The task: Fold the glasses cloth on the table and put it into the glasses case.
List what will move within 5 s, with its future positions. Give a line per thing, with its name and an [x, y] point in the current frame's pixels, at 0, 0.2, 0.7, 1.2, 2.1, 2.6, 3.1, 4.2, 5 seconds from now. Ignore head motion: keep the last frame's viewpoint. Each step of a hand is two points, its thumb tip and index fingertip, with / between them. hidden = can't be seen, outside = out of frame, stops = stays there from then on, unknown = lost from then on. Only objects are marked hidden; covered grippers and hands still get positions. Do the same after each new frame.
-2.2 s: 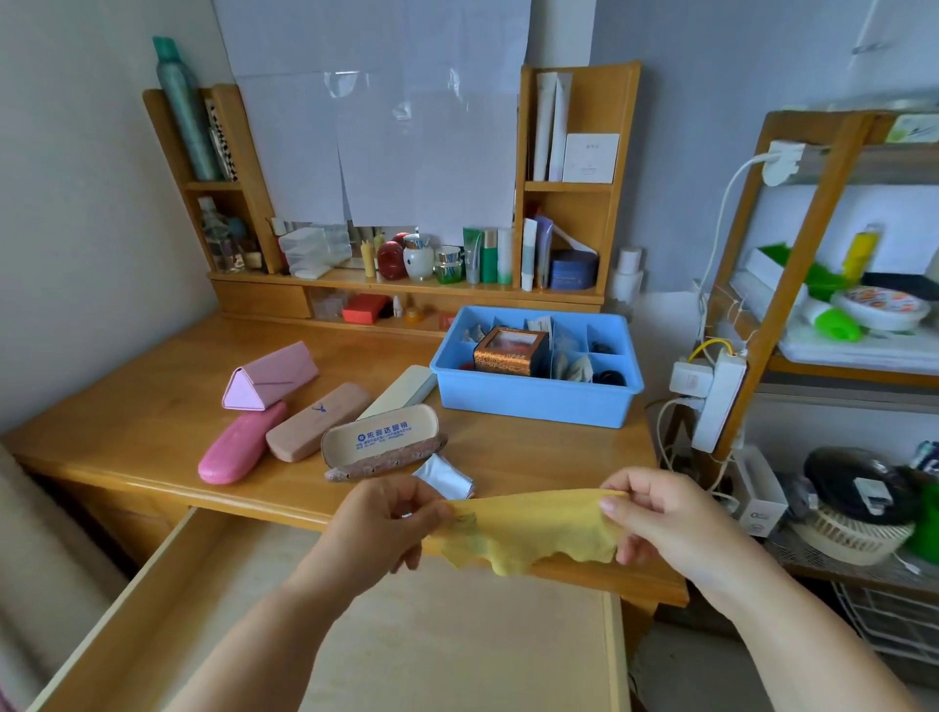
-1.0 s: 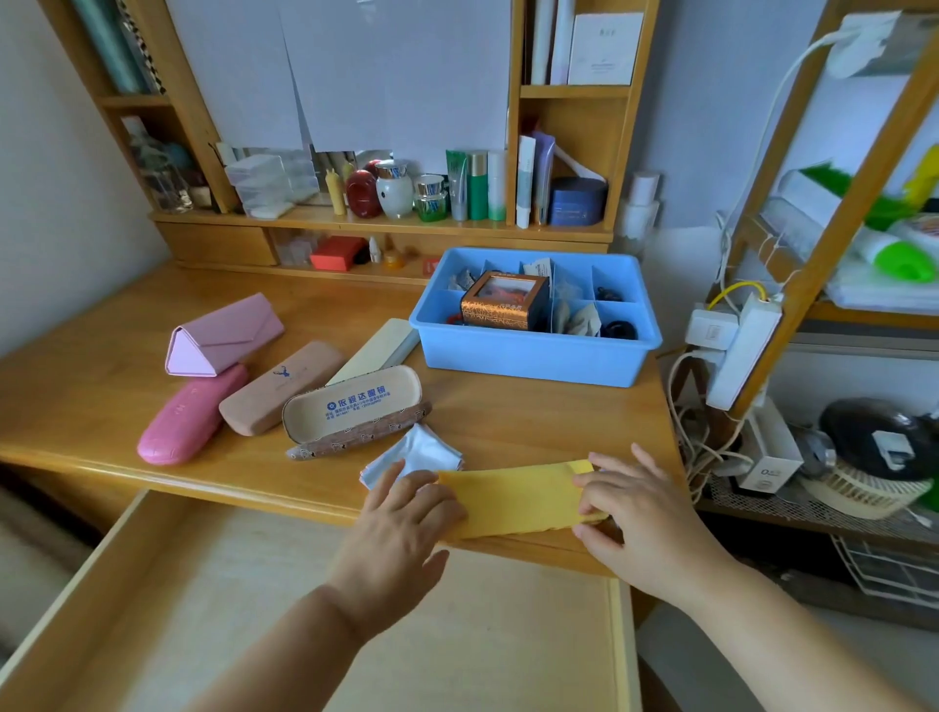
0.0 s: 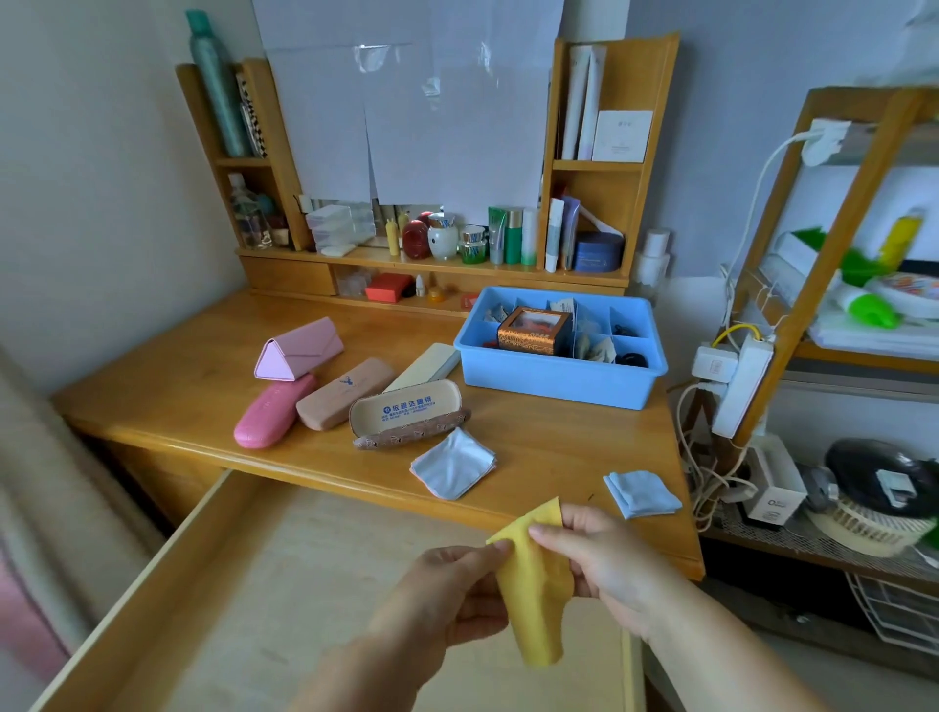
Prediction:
yellow glasses cloth: [534, 581] [537, 588] [531, 538] [510, 527] [513, 597] [490, 522] [445, 461] [483, 543] [489, 679]
stack of folded pale blue and pink cloths: [453, 464] [453, 464] [453, 464] [453, 464] [453, 464] [453, 464] [453, 464] [461, 540] [451, 673]
left hand: [516, 547]/[518, 574] [510, 552]/[510, 575] [468, 532]/[498, 559] [451, 487]/[487, 503] [494, 591]/[503, 577] [446, 520]/[446, 529] [415, 460]/[406, 450] [483, 537]/[473, 556] [455, 623]/[465, 646]
right hand: [525, 529]/[512, 534] [523, 547]/[512, 544] [580, 524]/[569, 560] [556, 492]/[563, 515] [508, 545]/[534, 568] [504, 490]/[506, 509] [458, 431]/[475, 438] [465, 574]/[448, 552] [458, 638]/[427, 627]

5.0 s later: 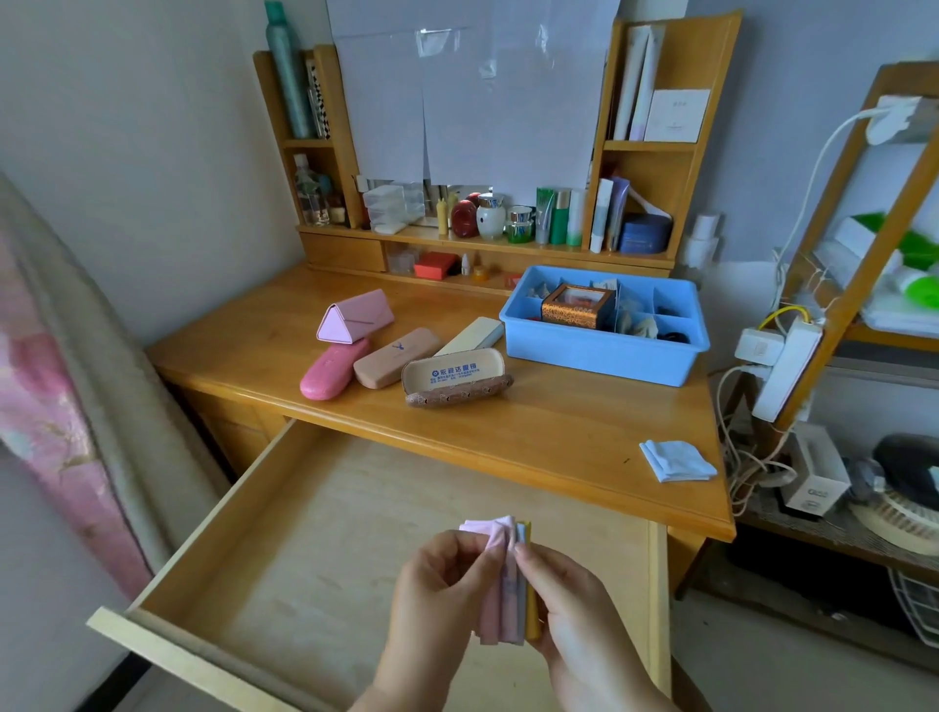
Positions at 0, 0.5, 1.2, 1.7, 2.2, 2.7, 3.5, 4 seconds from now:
yellow glasses cloth: [531, 587] [528, 586] [519, 534] [524, 587] [507, 578] [505, 595] [508, 553] [494, 538]
stack of folded pale blue and pink cloths: [499, 575] [489, 569] [488, 532] [498, 556] [485, 523] [485, 528] [473, 521] [459, 510]
small light blue glasses cloth: [676, 461] [676, 461] [676, 461] [676, 461] [676, 461] [676, 461] [669, 461] [622, 467]
left hand: [501, 543]/[510, 561] [468, 535]/[470, 550] [501, 560]/[509, 549] [493, 562]/[494, 576] [500, 549]/[495, 549] [491, 540]/[508, 550] [495, 532]/[509, 531] [473, 517]/[491, 509]
right hand: [506, 548]/[478, 542] [501, 559]/[491, 563] [499, 557]/[480, 542] [509, 556]/[490, 543] [500, 545]/[471, 537] [500, 561]/[524, 486] [676, 449]/[667, 441] [627, 457]/[649, 484]

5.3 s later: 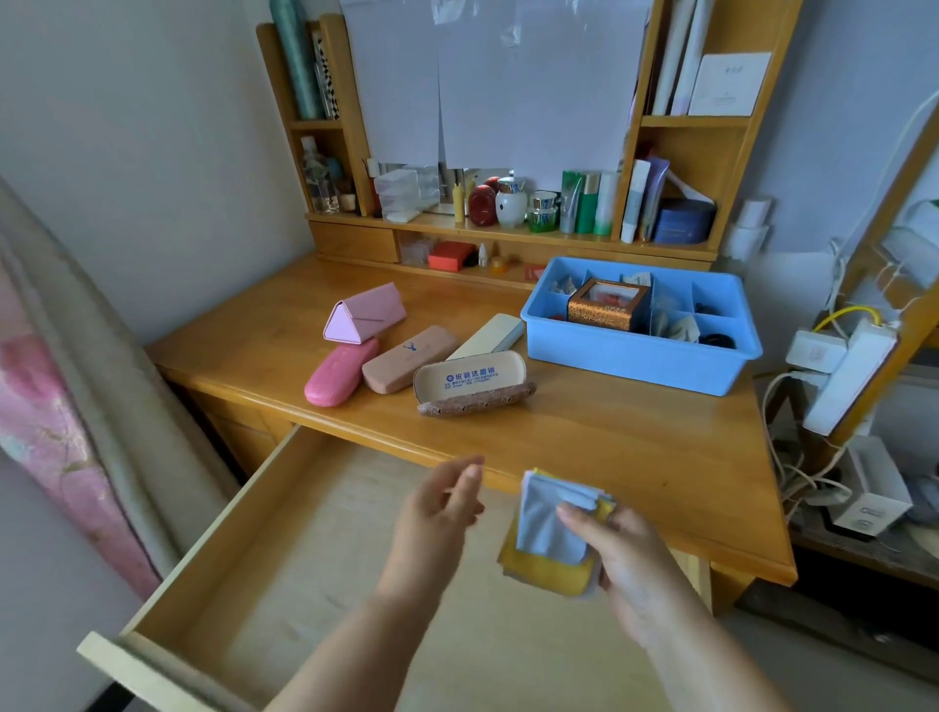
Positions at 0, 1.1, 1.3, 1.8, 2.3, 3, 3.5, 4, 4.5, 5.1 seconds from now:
yellow glasses cloth: [549, 564] [620, 514] [624, 517] [604, 463] [588, 475] [559, 532] [573, 534] [544, 530] [547, 552] [536, 578]
stack of folded pale blue and pink cloths: [558, 590] [656, 534] [660, 535] [629, 492] [622, 492] [540, 501] [593, 568] [559, 569] [564, 584] [549, 609]
small light blue glasses cloth: [555, 518] [624, 471] [626, 472] [629, 428] [617, 450] [594, 502] [606, 509] [586, 514] [586, 536] [576, 569]
brown patterned glasses case: [474, 383] [582, 435] [583, 439] [581, 450] [582, 457] [574, 512] [582, 516] [561, 509] [565, 525] [559, 549]
left hand: [480, 469]/[489, 462] [540, 454]/[531, 432] [545, 423]/[544, 394] [549, 458]/[548, 423] [546, 434]/[550, 459] [553, 498]/[566, 461] [536, 512]/[568, 475] [499, 494]/[535, 465] [547, 527]/[530, 476] [546, 562]/[534, 517]
right hand: [555, 510]/[544, 502] [622, 467]/[615, 460] [626, 470]/[617, 463] [624, 442]/[622, 430] [627, 464]/[638, 460] [604, 502]/[605, 436] [599, 502]/[615, 460] [586, 509]/[610, 467] [595, 527]/[597, 490] [574, 553]/[565, 515]

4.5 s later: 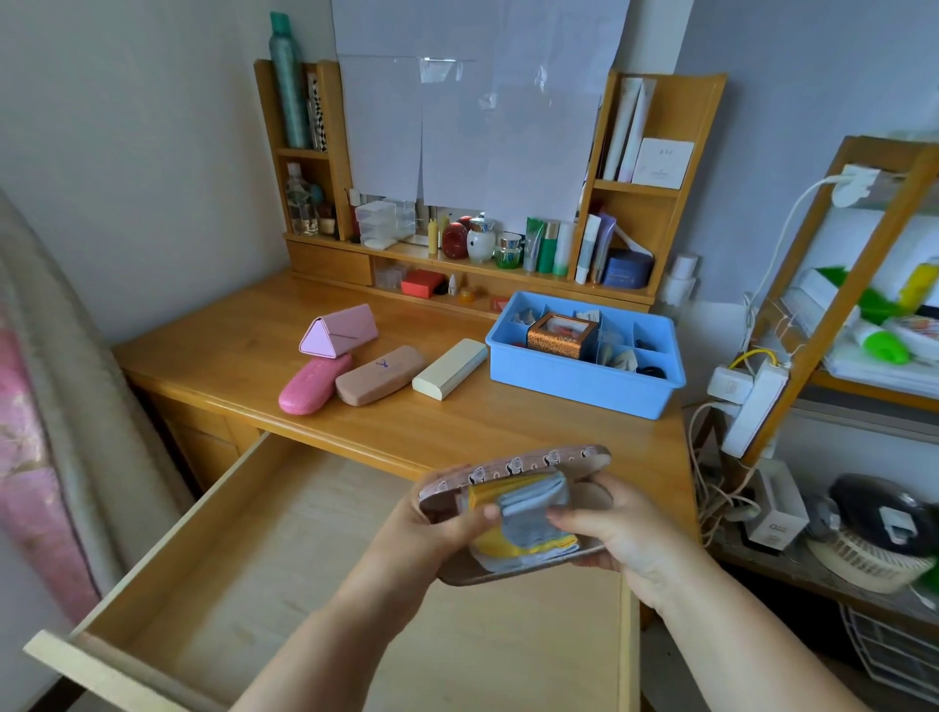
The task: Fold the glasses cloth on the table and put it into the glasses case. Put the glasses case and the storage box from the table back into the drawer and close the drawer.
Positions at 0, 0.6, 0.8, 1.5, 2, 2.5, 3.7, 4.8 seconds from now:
yellow glasses cloth: [500, 537] [490, 558] [469, 525] [506, 589] hidden hidden hidden hidden
stack of folded pale blue and pink cloths: [514, 564] [500, 584] [478, 552] [501, 614] hidden hidden hidden hidden
small light blue glasses cloth: [533, 512] [522, 535] [495, 492] [517, 545] hidden hidden hidden hidden
brown patterned glasses case: [516, 515] [511, 535] [482, 500] [510, 564] [510, 539] [399, 571] [178, 557] [147, 541]
bright pink oval glasses case: [314, 383] [314, 383] [314, 383] [314, 383] [314, 383] [314, 383] [292, 389] [198, 575]
left hand: [502, 511]/[489, 474] [499, 542]/[491, 509] [470, 515]/[458, 490] [483, 526]/[495, 488] [511, 582]/[506, 509] [383, 625]/[376, 534] [196, 603]/[156, 559] [158, 566]/[123, 550]
right hand: [541, 517]/[544, 487] [523, 534]/[517, 508] [566, 513]/[517, 483] [569, 512]/[504, 520] [526, 516]/[480, 521] [420, 556]/[420, 558] [311, 404]/[326, 365] [225, 577]/[206, 539]

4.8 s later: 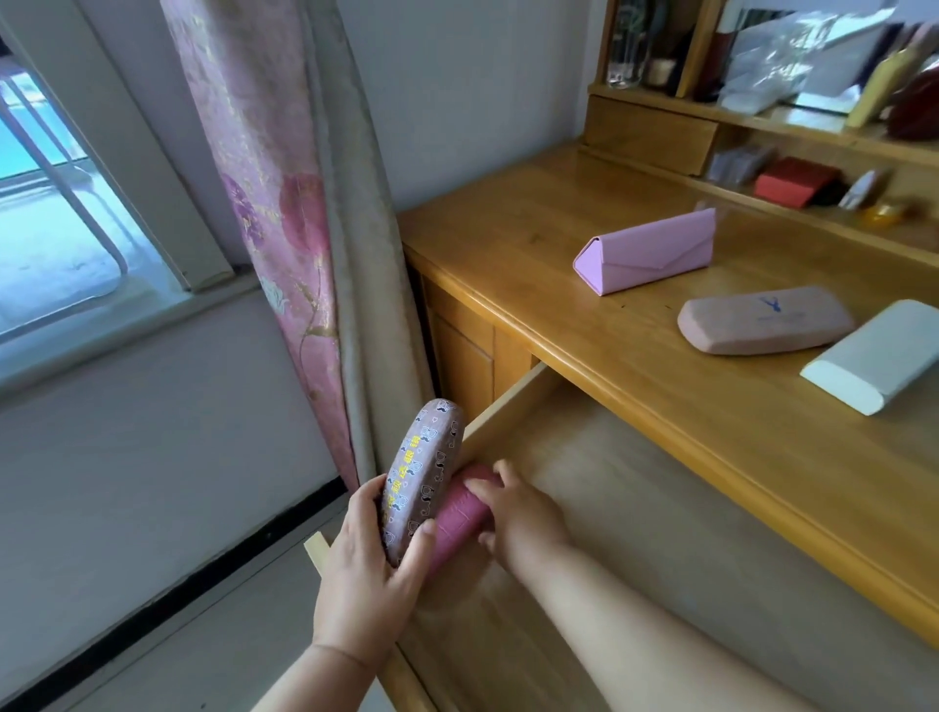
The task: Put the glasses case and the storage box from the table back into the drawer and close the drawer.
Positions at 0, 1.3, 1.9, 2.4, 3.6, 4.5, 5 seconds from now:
bright pink oval glasses case: [455, 521] [452, 524] [457, 520] [558, 501] outside stops
tan glasses case with deer logo: [766, 320] [576, 525] [523, 619] [523, 619] [448, 533] [456, 522] [456, 522]
cream flat glasses case: [880, 354] [880, 354] [880, 354] [880, 354] [880, 354] [907, 354] [782, 407]
right hand: [476, 527]/[462, 472] [618, 570]/[565, 472] [480, 512]/[465, 460] [591, 544]/[597, 470] [481, 508]/[461, 473] [809, 381]/[831, 373] [795, 472]/[818, 393]

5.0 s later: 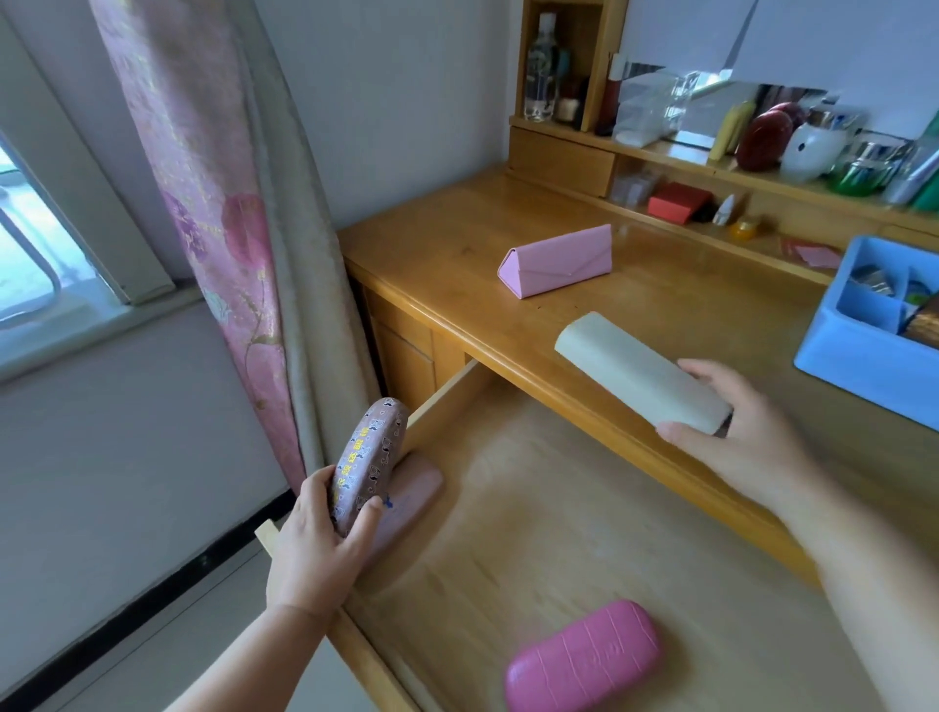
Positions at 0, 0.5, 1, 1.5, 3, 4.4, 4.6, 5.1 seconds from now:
brown patterned glasses case: [368, 467] [367, 464] [367, 463] [386, 502] [373, 506] stops
bright pink oval glasses case: [581, 659] [581, 659] [581, 659] [585, 667] [447, 524] [445, 535] [426, 540] [420, 529]
cream flat glasses case: [643, 376] [459, 561] [420, 549] [438, 562] stops
lilac triangular glasses case: [558, 260] [558, 260] [558, 260] [558, 260] [558, 260] [585, 517] [596, 525] [482, 467]
left hand: [374, 500]/[344, 473] [372, 501]/[344, 474] [376, 501]/[345, 474] [386, 534]/[347, 495] [465, 480]/[461, 467] [504, 526]/[503, 451] [427, 567]/[422, 525] [407, 558]/[407, 531]
right hand: [658, 427]/[671, 365] [505, 564]/[467, 519] [448, 545]/[452, 474] [614, 675]/[605, 583] [640, 425]/[636, 402] [640, 555]/[655, 530] [625, 552]/[650, 565] [508, 494]/[515, 466]

